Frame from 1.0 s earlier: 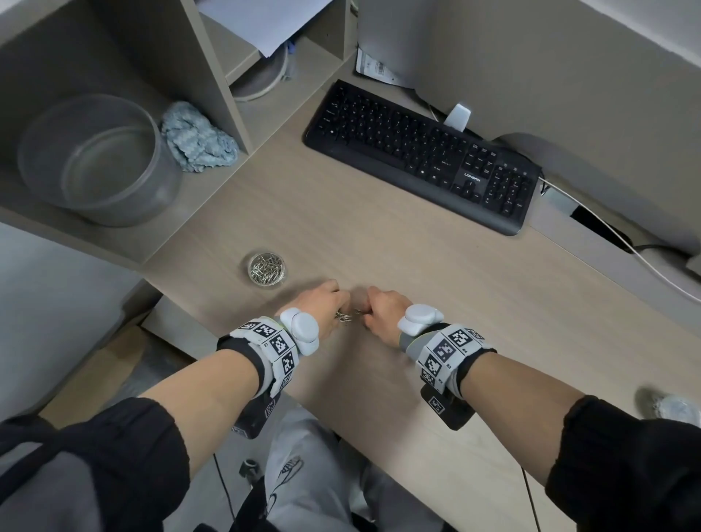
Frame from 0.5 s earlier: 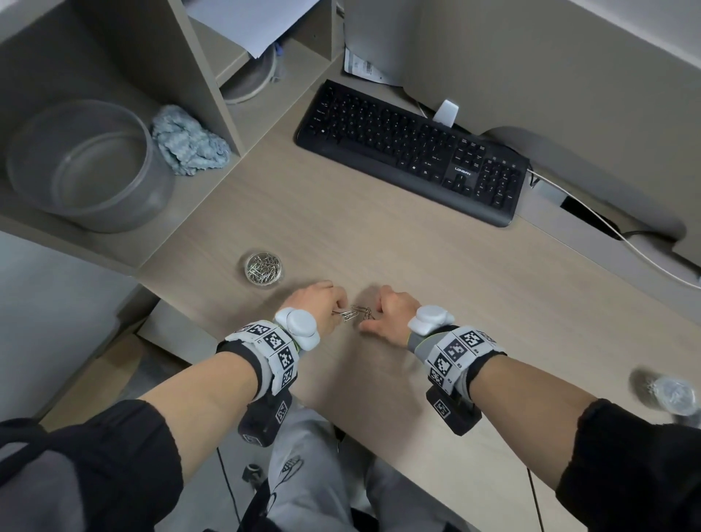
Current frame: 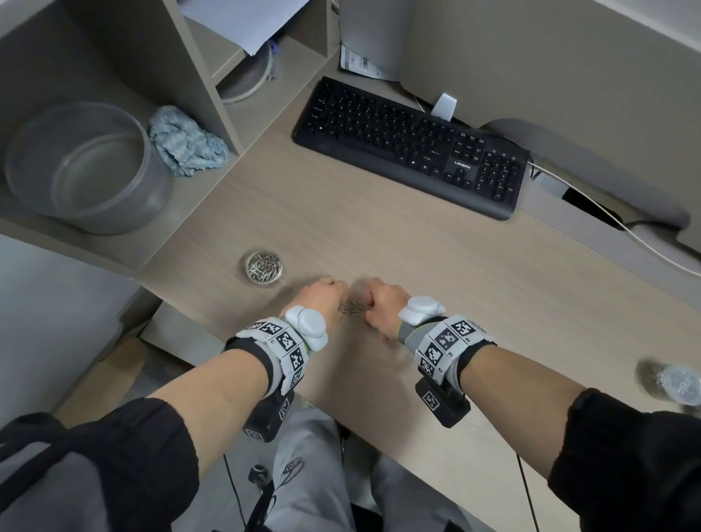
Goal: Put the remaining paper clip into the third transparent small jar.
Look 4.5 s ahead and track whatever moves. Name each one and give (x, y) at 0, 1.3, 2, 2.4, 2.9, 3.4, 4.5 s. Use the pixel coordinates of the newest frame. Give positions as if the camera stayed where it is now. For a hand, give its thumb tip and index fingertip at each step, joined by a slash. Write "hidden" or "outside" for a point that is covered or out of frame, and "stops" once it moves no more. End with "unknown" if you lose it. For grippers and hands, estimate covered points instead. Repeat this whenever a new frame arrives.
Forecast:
left hand: (336, 309)/(340, 300) (265, 265)/(264, 264) (284, 281)/(281, 271) (332, 317)/(349, 296) (331, 308)/(339, 306) (321, 309)/(324, 305) (319, 303)/(319, 306)
right hand: (372, 309)/(369, 301) (288, 264)/(291, 265) (344, 270)/(337, 271) (358, 317)/(364, 300) (364, 316)/(361, 316) (363, 309)/(369, 305) (354, 288)/(357, 287)

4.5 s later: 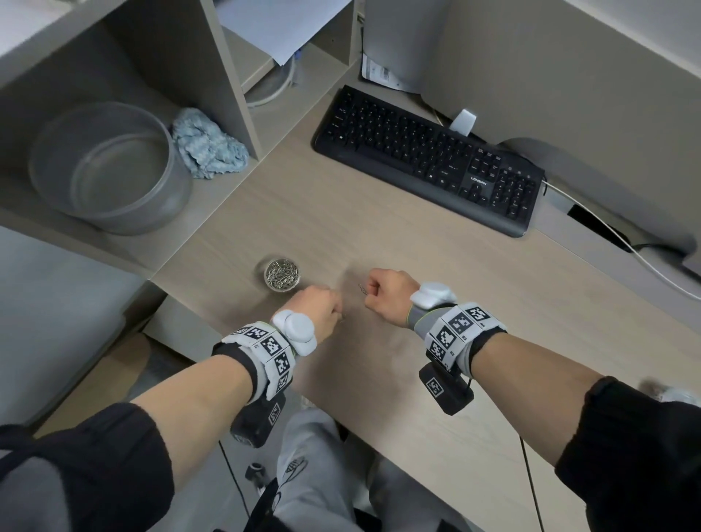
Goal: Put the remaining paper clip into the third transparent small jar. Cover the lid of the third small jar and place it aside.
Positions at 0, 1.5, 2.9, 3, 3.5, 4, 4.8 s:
small clear jar of paper clips: (282, 275) (285, 291) (552, 332) (581, 347) (667, 405) (696, 419) (698, 354)
clear round jar lid: hidden hidden hidden hidden hidden outside (647, 338)
left hand: (334, 312)/(334, 315) (299, 310)/(279, 273) (517, 351)/(516, 304) (542, 364)/(542, 316) (607, 410)/(610, 365) (621, 419)/(631, 375) (633, 374)/(641, 336)
right hand: (369, 300)/(373, 299) (345, 321)/(350, 321) (621, 364)/(628, 370) (633, 389)/(641, 393) (646, 468)/(667, 450) (691, 415)/(685, 395) (640, 356)/(643, 326)

